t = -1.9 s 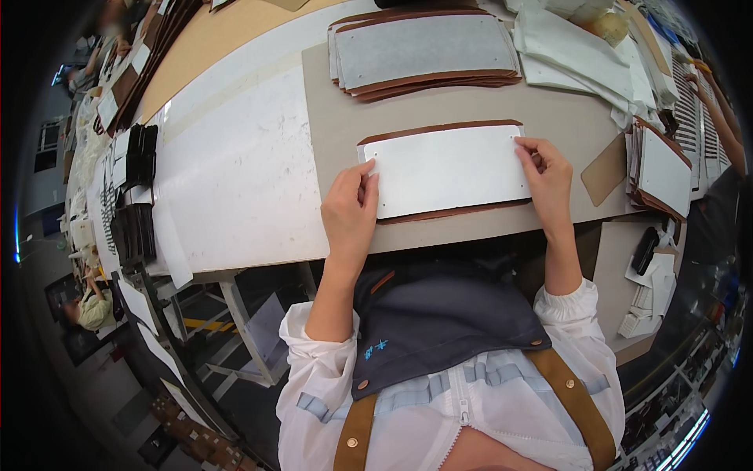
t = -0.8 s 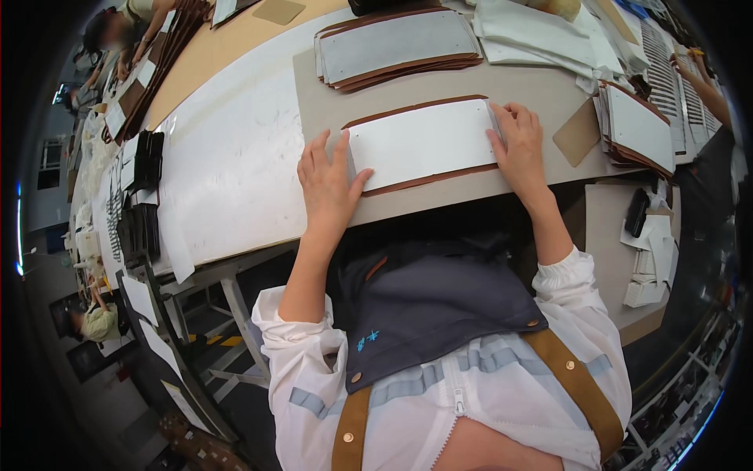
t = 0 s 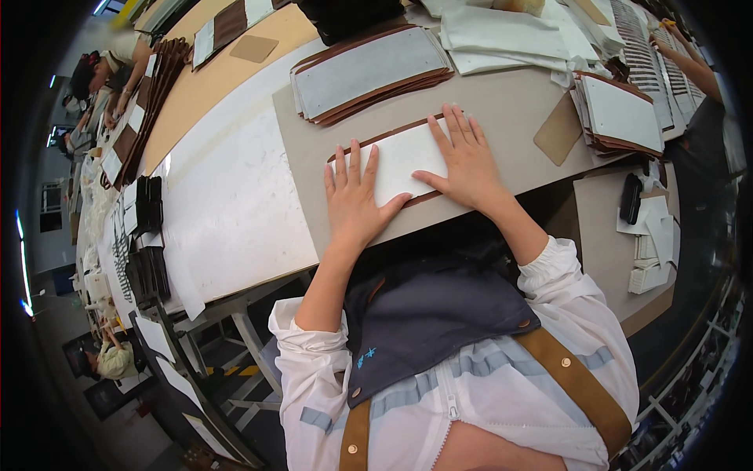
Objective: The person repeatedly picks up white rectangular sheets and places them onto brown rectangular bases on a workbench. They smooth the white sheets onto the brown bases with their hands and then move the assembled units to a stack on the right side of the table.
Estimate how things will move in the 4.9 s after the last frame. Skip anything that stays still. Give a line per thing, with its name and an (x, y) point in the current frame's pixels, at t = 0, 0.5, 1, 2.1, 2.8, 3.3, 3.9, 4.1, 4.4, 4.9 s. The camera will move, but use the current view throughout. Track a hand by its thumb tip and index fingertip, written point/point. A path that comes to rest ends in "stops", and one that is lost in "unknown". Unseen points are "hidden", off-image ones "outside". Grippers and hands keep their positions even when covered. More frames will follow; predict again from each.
white rectangular sheet: (406, 159) (410, 163) (552, 85) (623, 114) stops
brown rectangular base: (406, 160) (410, 166) (555, 86) hidden hidden hidden hidden hidden hidden hidden
brown rectangular base: (371, 71) (371, 71) (371, 71) (370, 60) (403, 166) stops
white rectangular sheet: (185, 283) (185, 283) (185, 283) (185, 283) (185, 283) (186, 283) (180, 256) (184, 251) (185, 246) (199, 233)
left hand: (404, 193)/(372, 146) (368, 150)/(357, 140) (341, 145)/(340, 140) (365, 85)/(362, 81) (297, 232)/(289, 227) (210, 310)/(194, 296) (178, 290)/(160, 278) (205, 284)/(188, 271) (206, 255)/(198, 244) (201, 248)/(194, 250)
right hand: (418, 171)/(434, 115) (500, 123)/(491, 109) (634, 95)/(630, 88) (468, 144)/(469, 125) (506, 125)/(502, 109) (502, 122)/(497, 108) (495, 129)/(489, 115) stops

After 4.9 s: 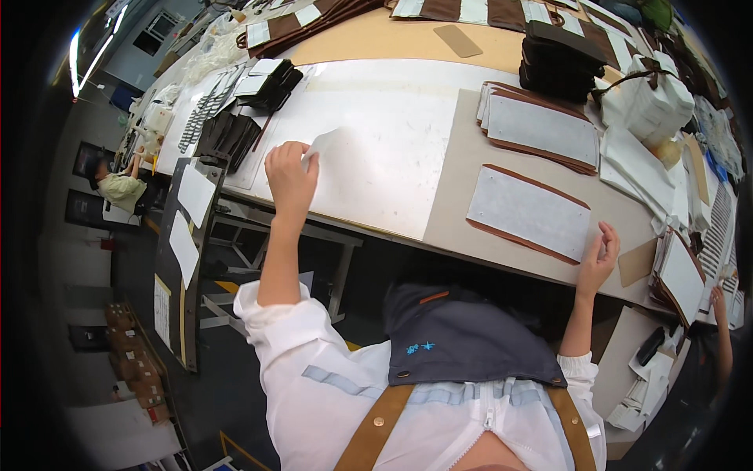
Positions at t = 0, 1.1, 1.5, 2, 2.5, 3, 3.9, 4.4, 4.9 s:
white rectangular sheet: (326, 144) (507, 192) (525, 199) (533, 208) (538, 211) (529, 214) stops
left hand: (315, 156)/(307, 153) (470, 176)/(471, 163) (458, 167)/(460, 161) (467, 190)/(462, 180) (472, 187)/(470, 169) (469, 194)/(475, 190) stops
right hand: (598, 236)/(599, 224) (561, 206)/(557, 195) (581, 220)/(576, 214) (588, 236)/(585, 228) (592, 235)/(598, 220) (580, 237)/(580, 224) stops

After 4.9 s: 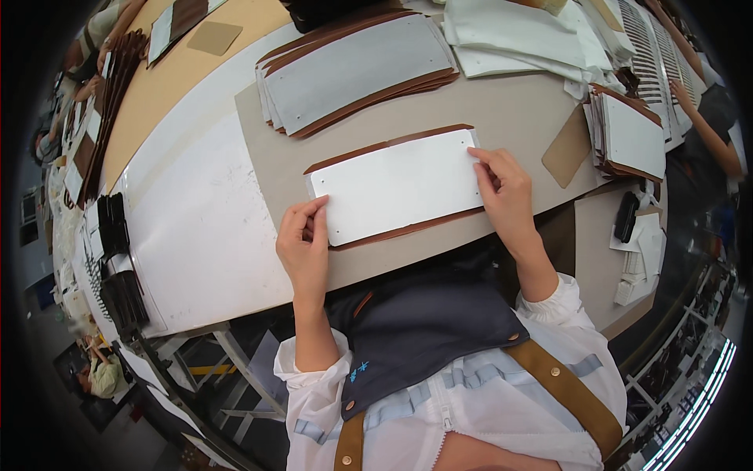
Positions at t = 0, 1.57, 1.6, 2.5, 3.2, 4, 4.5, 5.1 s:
brown rectangular base: (398, 186) (398, 186) (398, 186) (398, 186) (402, 184) (624, 127) hidden hidden
white rectangular sheet: (399, 185) (398, 182) (397, 182) (390, 174) (399, 175) (624, 126) (634, 137) (634, 137)
brown rectangular base: (356, 71) (356, 71) (356, 71) (356, 71) (356, 71) (356, 71) (361, 60) (382, 177)
left hand: (322, 211)/(325, 200) (324, 214)/(326, 197) (325, 215)/(326, 197) (387, 204)/(360, 155) (332, 148)/(322, 147) (338, 153)/(333, 135) (346, 97)/(341, 82) (371, 219)/(372, 214)
right hand: (479, 167)/(473, 153) (479, 165)/(469, 149) (479, 165)/(469, 148) (408, 194)/(424, 131) (475, 150)/(488, 120) (664, 132)/(681, 134) (465, 164)/(473, 139) (490, 146)/(490, 129)

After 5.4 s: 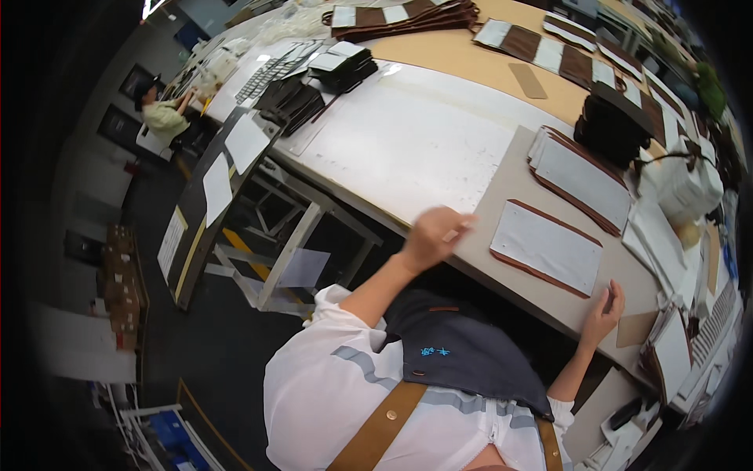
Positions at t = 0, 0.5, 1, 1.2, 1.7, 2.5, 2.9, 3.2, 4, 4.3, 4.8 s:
white rectangular sheet: (216, 188) (213, 180) (376, 130) (520, 188) (540, 261) (549, 263) (547, 251) stops
left hand: (459, 228)/(466, 219) (212, 205)/(206, 199) (360, 137)/(347, 134) (461, 172)/(458, 152) (482, 236)/(482, 235) (493, 232)/(496, 203) (495, 222)/(503, 215) stops
right hand: (607, 292)/(613, 281) (604, 289)/(610, 278) (583, 263)/(592, 244) (572, 249)/(586, 227) (587, 293)/(585, 291) (597, 291)/(591, 292) (590, 274)/(595, 266) stops

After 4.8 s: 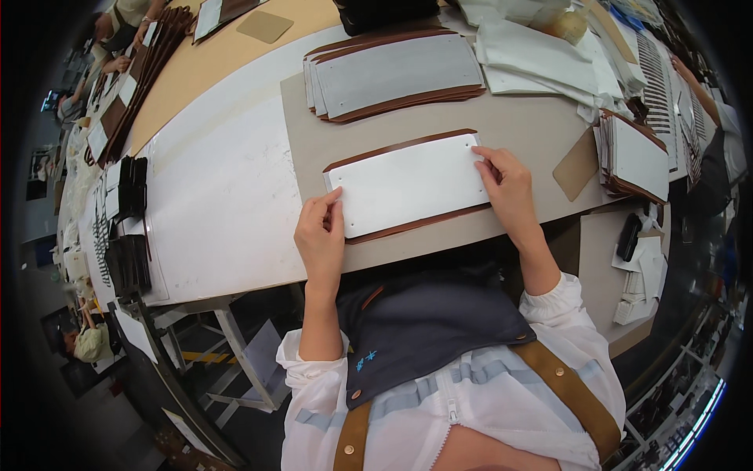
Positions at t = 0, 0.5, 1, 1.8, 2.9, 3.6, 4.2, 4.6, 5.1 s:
brown rectangular base: (408, 185) (408, 185) (408, 185) (408, 185) (408, 185) (430, 177) (640, 152) hidden hidden
white rectangular sheet: (409, 184) (407, 184) (407, 184) (407, 180) (405, 174) (425, 172) (636, 146) (639, 155) (639, 155)
brown rectangular base: (398, 73) (398, 73) (398, 73) (398, 73) (398, 73) (398, 73) (398, 73) (397, 69) (406, 58)
left hand: (337, 204)/(339, 191) (337, 204)/(339, 192) (339, 204)/(339, 192) (353, 211)/(342, 187) (400, 205)/(366, 157) (381, 155)/(375, 151) (383, 157)/(381, 143) (389, 101)/(384, 75) (390, 78)/(385, 77)
right hand: (479, 165)/(475, 151) (478, 165)/(476, 154) (481, 165)/(475, 153) (479, 166)/(474, 150) (425, 186)/(454, 130) (485, 172)/(485, 155) (678, 159)/(687, 164) (515, 159)/(531, 138) (492, 179)/(496, 166)

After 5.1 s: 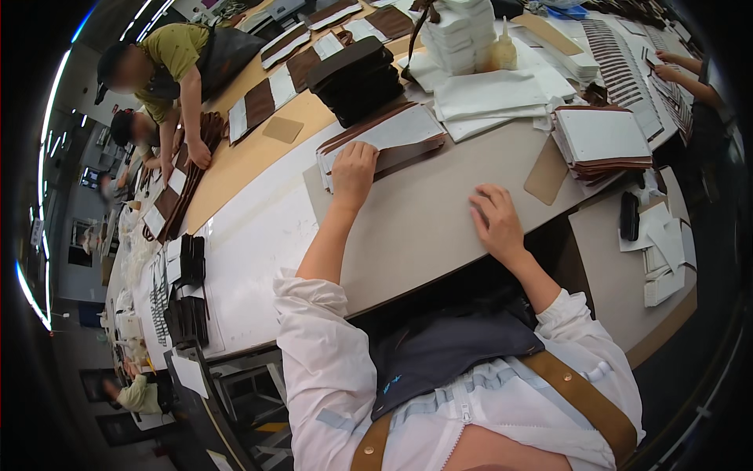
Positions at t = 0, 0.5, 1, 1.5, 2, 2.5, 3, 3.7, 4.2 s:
brown rectangular base: (384, 137) (406, 184) (413, 227) stops
white rectangular sheet: (188, 374) (188, 374) (188, 374) (186, 371) (250, 294) (397, 245) (419, 232) (422, 226) (422, 226)
left hand: (378, 155)/(373, 156) (405, 211)/(398, 208) (367, 279)/(356, 265) (205, 376)/(191, 377) (258, 296)/(248, 295) (349, 265)/(354, 254) (364, 254)/(360, 248) (372, 249)/(371, 239) (372, 249)/(372, 239)
right hand: (475, 212)/(475, 200) (494, 200)/(490, 187) (451, 251)/(440, 222) (462, 243)/(451, 219) (433, 226)/(423, 201) (478, 212)/(476, 209) (487, 199)/(485, 200) (481, 196)/(480, 186) (482, 196)/(480, 186)

